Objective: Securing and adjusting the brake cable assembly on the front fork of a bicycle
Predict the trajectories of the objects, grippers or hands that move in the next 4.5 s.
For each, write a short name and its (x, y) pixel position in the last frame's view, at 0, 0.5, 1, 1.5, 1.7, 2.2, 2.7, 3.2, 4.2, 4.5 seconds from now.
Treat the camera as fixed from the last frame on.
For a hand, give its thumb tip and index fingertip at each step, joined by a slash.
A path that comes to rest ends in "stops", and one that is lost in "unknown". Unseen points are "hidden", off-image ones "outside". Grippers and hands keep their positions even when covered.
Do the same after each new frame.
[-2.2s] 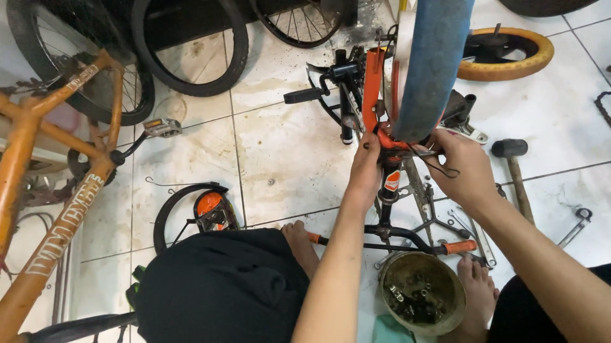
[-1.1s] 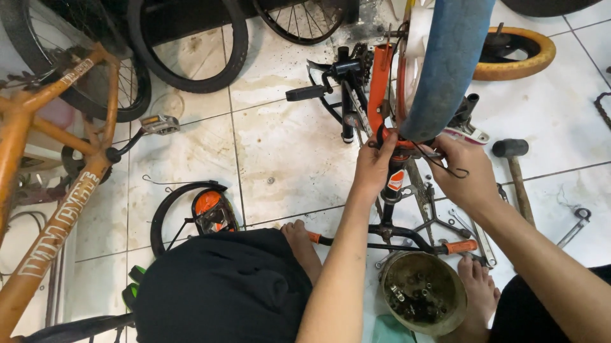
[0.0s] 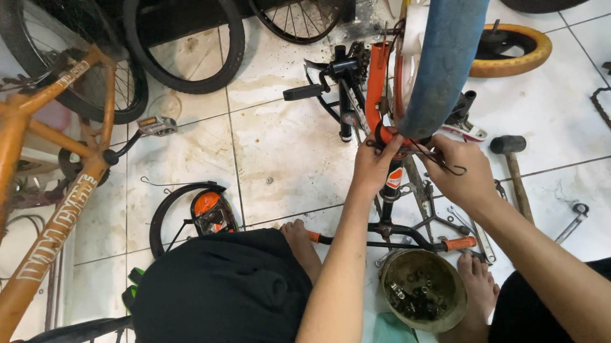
small dark metal wrench: (428, 152) (423, 171) (433, 163) (433, 161) (429, 161) (396, 178) (438, 156) (435, 152) (404, 177) (435, 161)
right hand: (420, 149)/(426, 154) (410, 184)/(429, 179) (426, 166)/(434, 170) (424, 163)/(431, 167) (415, 158)/(428, 174) (390, 168)/(390, 188) (437, 162)/(450, 157) (431, 160)/(444, 154) (400, 175)/(406, 187) (430, 168)/(434, 166)

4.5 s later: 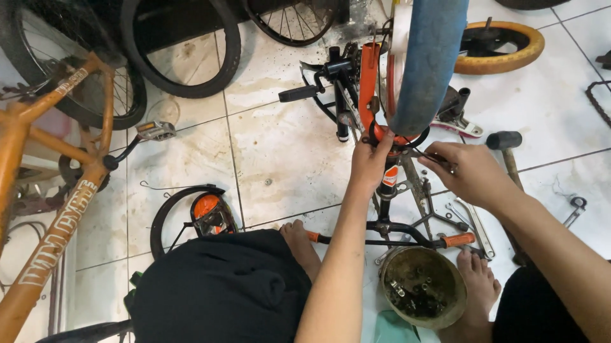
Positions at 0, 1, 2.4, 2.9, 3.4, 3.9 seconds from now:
small dark metal wrench: (430, 158) (427, 156) (422, 167) (431, 157) (430, 155) (407, 169)
right hand: (425, 166)/(429, 164) (419, 161)/(426, 160) (422, 168)/(430, 168) (423, 157)/(437, 159) (423, 156)/(430, 155) (402, 167)/(405, 174)

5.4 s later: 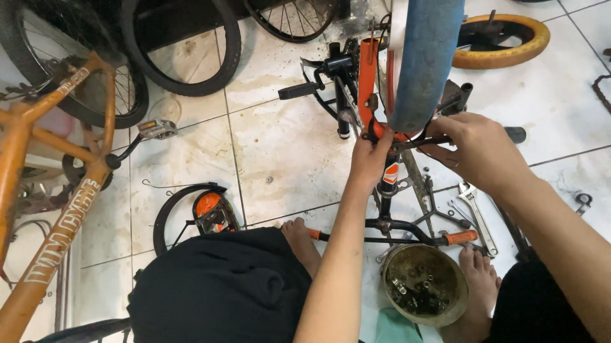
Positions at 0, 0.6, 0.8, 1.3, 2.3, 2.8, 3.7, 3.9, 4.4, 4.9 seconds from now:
small dark metal wrench: (432, 141) (394, 173) (390, 174) (428, 160) (433, 151) (432, 150) (421, 156) (404, 166) (382, 176) (423, 159)
right hand: (431, 153)/(428, 136) (388, 178)/(400, 176) (381, 181)/(392, 178) (419, 167)/(422, 161) (433, 160)/(432, 156) (431, 157)/(433, 154) (407, 160)/(412, 162) (399, 163)/(405, 171) (379, 166)/(378, 171) (421, 166)/(425, 165)

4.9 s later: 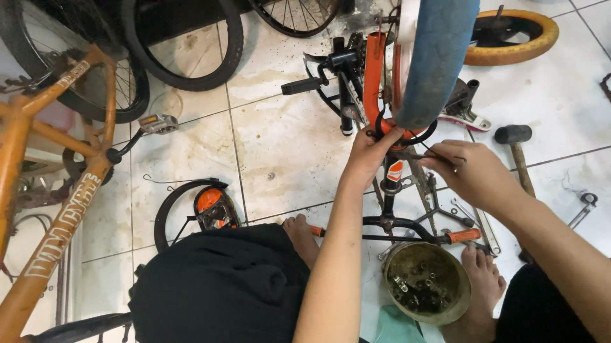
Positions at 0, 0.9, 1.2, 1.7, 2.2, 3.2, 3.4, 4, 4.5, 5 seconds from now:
small dark metal wrench: (428, 158) (432, 151) (431, 145) (432, 141) (430, 146) (388, 170) (389, 177) (432, 149) (431, 147) (435, 141)
right hand: (425, 165)/(429, 164) (430, 159)/(431, 152) (435, 151)/(431, 144) (433, 148)/(431, 139) (421, 151)/(430, 150) (384, 158)/(380, 167) (382, 175)/(384, 178) (439, 157)/(447, 156) (432, 151)/(438, 151) (436, 150)/(443, 143)

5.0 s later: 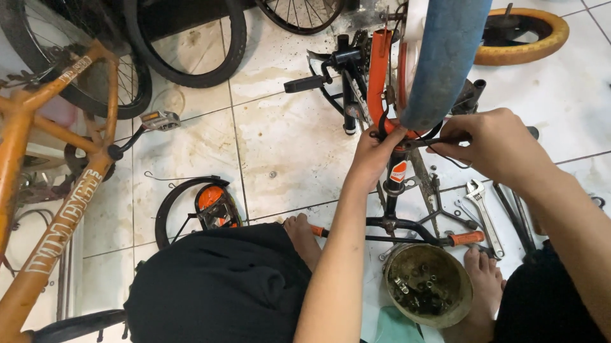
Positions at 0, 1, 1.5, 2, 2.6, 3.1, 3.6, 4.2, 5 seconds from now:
small dark metal wrench: (439, 140) (438, 147) (402, 171) (439, 147) (440, 142) (444, 127) (442, 126) (440, 130) (402, 167)
right hand: (439, 149)/(447, 142) (435, 154)/(438, 148) (395, 175)/(399, 176) (446, 157)/(448, 147) (443, 152)/(451, 132) (447, 139)/(452, 122) (444, 130)/(453, 119) (437, 134)/(454, 129) (396, 177)/(404, 177)

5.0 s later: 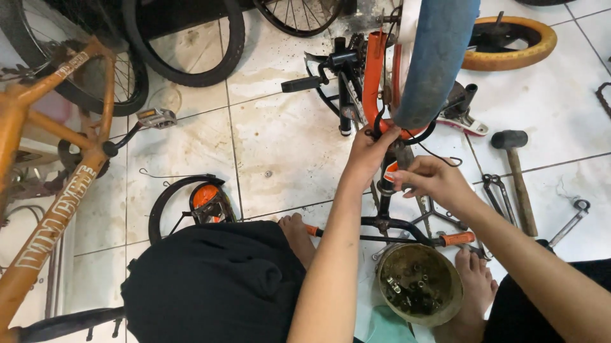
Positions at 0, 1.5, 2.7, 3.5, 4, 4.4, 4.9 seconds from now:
small dark metal wrench: (399, 170) (438, 146) (425, 159) (400, 179) (439, 146) (443, 135) (439, 129)
right hand: (393, 178)/(401, 179) (442, 156)/(444, 147) (412, 162)/(415, 169) (400, 184)/(407, 197) (446, 153)/(450, 143) (445, 147)/(449, 136) (434, 138)/(437, 133)

